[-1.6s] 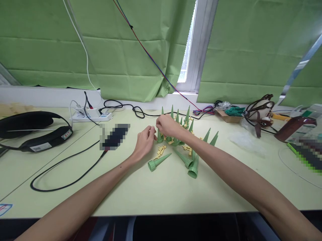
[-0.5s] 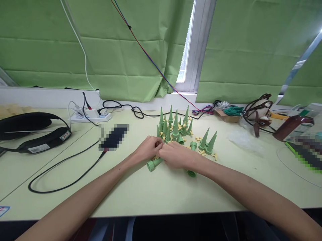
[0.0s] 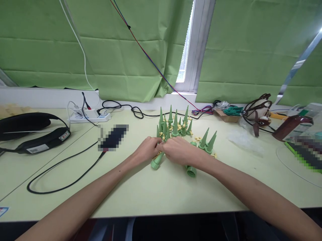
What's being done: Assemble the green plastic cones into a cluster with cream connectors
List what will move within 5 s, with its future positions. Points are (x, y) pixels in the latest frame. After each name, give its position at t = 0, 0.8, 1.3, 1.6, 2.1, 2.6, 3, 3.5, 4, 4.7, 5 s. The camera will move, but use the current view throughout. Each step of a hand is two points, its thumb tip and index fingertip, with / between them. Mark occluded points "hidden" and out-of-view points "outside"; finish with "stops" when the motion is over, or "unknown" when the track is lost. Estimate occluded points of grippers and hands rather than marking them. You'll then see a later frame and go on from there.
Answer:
green plastic cone: (157, 160) (163, 145) (163, 131) (148, 128) (152, 129) (161, 138) (164, 145) stops
left hand: (157, 149)/(157, 151) (159, 130)/(159, 143) (163, 138)/(154, 144) (152, 128)/(147, 137) (156, 130)/(149, 139) (165, 140)/(155, 145) (168, 144)/(159, 150) (169, 141)/(159, 148) (166, 140)/(160, 149) (160, 136)/(159, 145) (164, 141)/(162, 151)
right hand: (172, 149)/(167, 153) (173, 135)/(166, 138) (169, 133)/(162, 126) (159, 154)/(161, 151) (162, 158)/(163, 155) (170, 155)/(171, 154) (174, 153)/(174, 152) (175, 150)/(176, 151) (178, 149)/(177, 153) (176, 147)/(177, 152) (175, 147)/(177, 152)

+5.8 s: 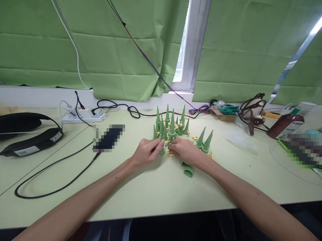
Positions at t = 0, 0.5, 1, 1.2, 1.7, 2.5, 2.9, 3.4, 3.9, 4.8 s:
left hand: (161, 143)/(160, 152) (167, 149)/(164, 150) (166, 147)/(166, 147) (166, 145)/(167, 145) (166, 145)/(166, 144) (166, 144)/(158, 151) (164, 140)/(160, 147) (166, 141)/(163, 145) (166, 142)/(163, 145) (168, 148)/(170, 145)
right hand: (171, 149)/(174, 154) (172, 139)/(171, 142) (172, 140)/(171, 141) (172, 139)/(172, 140) (171, 140)/(172, 144) (172, 139)/(172, 142) (170, 141)/(170, 146) (169, 143)/(168, 147) (169, 143)/(168, 148) (170, 142)/(172, 148)

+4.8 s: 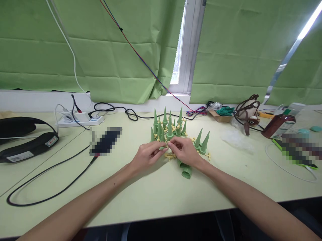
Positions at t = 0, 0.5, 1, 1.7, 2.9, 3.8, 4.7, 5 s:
left hand: (166, 150)/(167, 147) (165, 151)/(169, 146) (161, 141)/(161, 153) (168, 151)/(162, 152) (162, 141)/(159, 155) (168, 149)/(167, 146) (164, 147)/(162, 140) (164, 141)/(162, 153)
right hand: (168, 144)/(170, 150) (169, 142)/(172, 149) (172, 137)/(173, 143) (171, 140)/(173, 147) (172, 139)/(171, 145) (171, 141)/(171, 147) (172, 138)/(173, 145) (173, 138)/(172, 143)

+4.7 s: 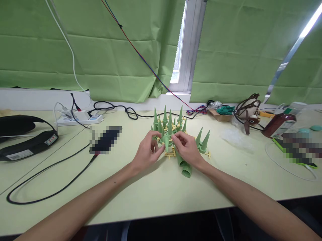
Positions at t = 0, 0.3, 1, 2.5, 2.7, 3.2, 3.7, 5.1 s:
left hand: (164, 145)/(162, 139) (164, 139)/(162, 152) (168, 149)/(166, 143) (168, 144)/(161, 154) (168, 147)/(166, 150) (166, 149)/(169, 145) (164, 145)/(163, 138) (168, 149)/(168, 144)

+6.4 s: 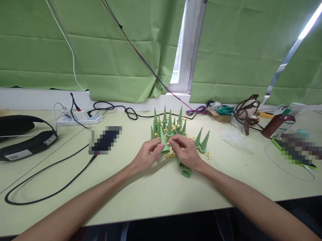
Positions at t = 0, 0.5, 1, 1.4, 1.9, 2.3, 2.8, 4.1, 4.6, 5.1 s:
left hand: (164, 144)/(160, 156) (167, 149)/(167, 148) (165, 150)/(168, 146) (164, 147)/(168, 140) (163, 140)/(163, 155) (168, 147)/(167, 150) (168, 151)/(167, 147) (162, 140)/(161, 154) (167, 150)/(169, 145) (167, 151)/(167, 148)

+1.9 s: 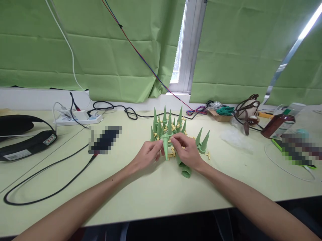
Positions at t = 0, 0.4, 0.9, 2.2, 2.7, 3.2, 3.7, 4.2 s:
left hand: (163, 140)/(163, 156) (168, 147)/(167, 150) (169, 151)/(167, 147) (162, 140)/(161, 154) (167, 150)/(169, 145) (167, 151)/(167, 148) (164, 148)/(168, 140) (163, 140)/(163, 153)

